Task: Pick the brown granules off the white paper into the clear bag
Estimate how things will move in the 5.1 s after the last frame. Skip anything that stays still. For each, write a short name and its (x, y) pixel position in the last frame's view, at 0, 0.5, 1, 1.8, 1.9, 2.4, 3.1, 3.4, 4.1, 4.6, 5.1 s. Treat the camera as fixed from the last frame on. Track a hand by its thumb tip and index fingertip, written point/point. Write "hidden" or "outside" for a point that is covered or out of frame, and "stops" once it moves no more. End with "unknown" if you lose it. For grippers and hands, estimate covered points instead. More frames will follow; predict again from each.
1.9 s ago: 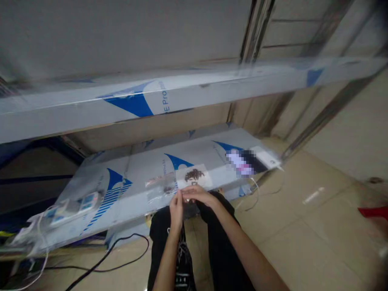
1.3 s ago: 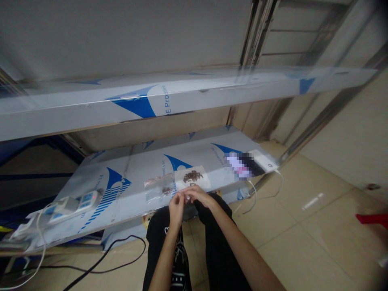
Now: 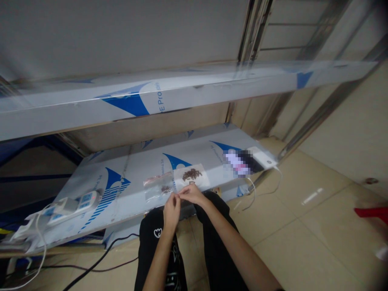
small clear zip bag: (186, 207) (187, 206) (187, 206) (184, 202) (185, 202) (188, 199) (191, 201) (182, 204) (172, 196) (186, 195) (182, 192)
left hand: (179, 196)/(180, 200) (181, 195)/(183, 198) (179, 196)/(181, 200) (178, 195)/(179, 199) (179, 195)/(180, 198) (186, 194)/(187, 197) (189, 204)/(194, 191) (185, 204)/(186, 198) (175, 194)/(173, 187) (190, 195)/(188, 191) (184, 190)/(182, 183)
right hand: (179, 196)/(177, 196) (181, 195)/(180, 194) (181, 194)/(180, 193) (182, 191)/(180, 186) (182, 191)/(180, 190) (187, 192)/(181, 184) (190, 206)/(189, 205) (187, 205)/(180, 204) (194, 184)/(193, 183) (193, 178)/(194, 177) (194, 175)/(196, 173)

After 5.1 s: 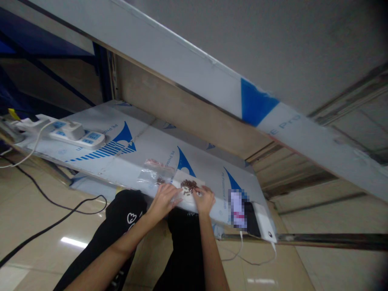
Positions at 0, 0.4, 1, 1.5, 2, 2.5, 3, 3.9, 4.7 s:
right hand: (195, 190)/(196, 189) (195, 189)/(195, 188) (187, 192)/(188, 191) (185, 192)/(184, 193) (199, 194)/(200, 192) (197, 193)/(199, 193) (183, 198)/(183, 197) (193, 191)/(194, 189) (188, 191)/(188, 190)

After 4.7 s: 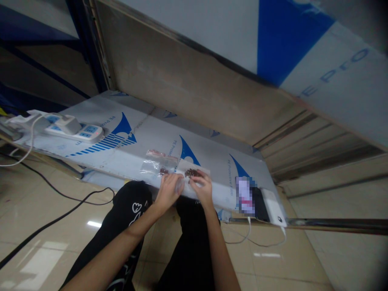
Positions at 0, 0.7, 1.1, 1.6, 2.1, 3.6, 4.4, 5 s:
left hand: (183, 183)/(184, 180) (181, 177)/(181, 172) (179, 173)/(182, 173) (180, 179)/(180, 175) (181, 184)/(184, 181) stops
right hand: (192, 180)/(192, 179) (199, 176)/(197, 176) (200, 181)/(201, 178) (198, 182)/(200, 181) (188, 183)/(187, 183) (205, 181)/(205, 178) (187, 185)/(187, 184) (185, 187)/(183, 186)

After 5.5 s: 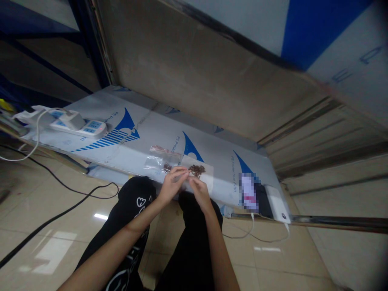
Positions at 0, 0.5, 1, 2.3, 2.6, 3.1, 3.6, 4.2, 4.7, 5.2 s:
left hand: (188, 175)/(191, 171) (179, 167)/(186, 169) (184, 171)/(185, 172) (185, 174)/(186, 178) stops
right hand: (189, 180)/(185, 178) (184, 185)/(182, 180) (193, 178)/(193, 176) (198, 176)/(194, 177) (197, 176)/(193, 177) (193, 177)/(192, 178) (193, 178)/(191, 178) (191, 178)/(190, 178) (196, 176)/(195, 175) (192, 178)/(191, 177)

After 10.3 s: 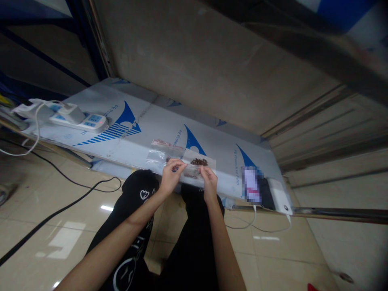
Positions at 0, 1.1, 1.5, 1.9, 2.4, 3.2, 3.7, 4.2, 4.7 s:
small clear zip bag: (192, 173) (187, 176) (185, 174) (180, 166) (174, 159) stops
left hand: (186, 164)/(185, 167) (185, 165)/(186, 166) (182, 164)/(183, 164) (174, 157)/(171, 156) (169, 159)/(165, 152) (167, 163)/(169, 156) (158, 163)/(164, 154) (157, 162)/(161, 161) (159, 161)/(160, 158)
right hand: (201, 168)/(199, 168) (189, 172)/(189, 170) (188, 169)/(185, 171) (187, 165)/(185, 166) (180, 164)/(183, 155) (180, 166)/(177, 161) (192, 166)/(189, 164) (198, 164)/(194, 163) (197, 167)/(195, 164)

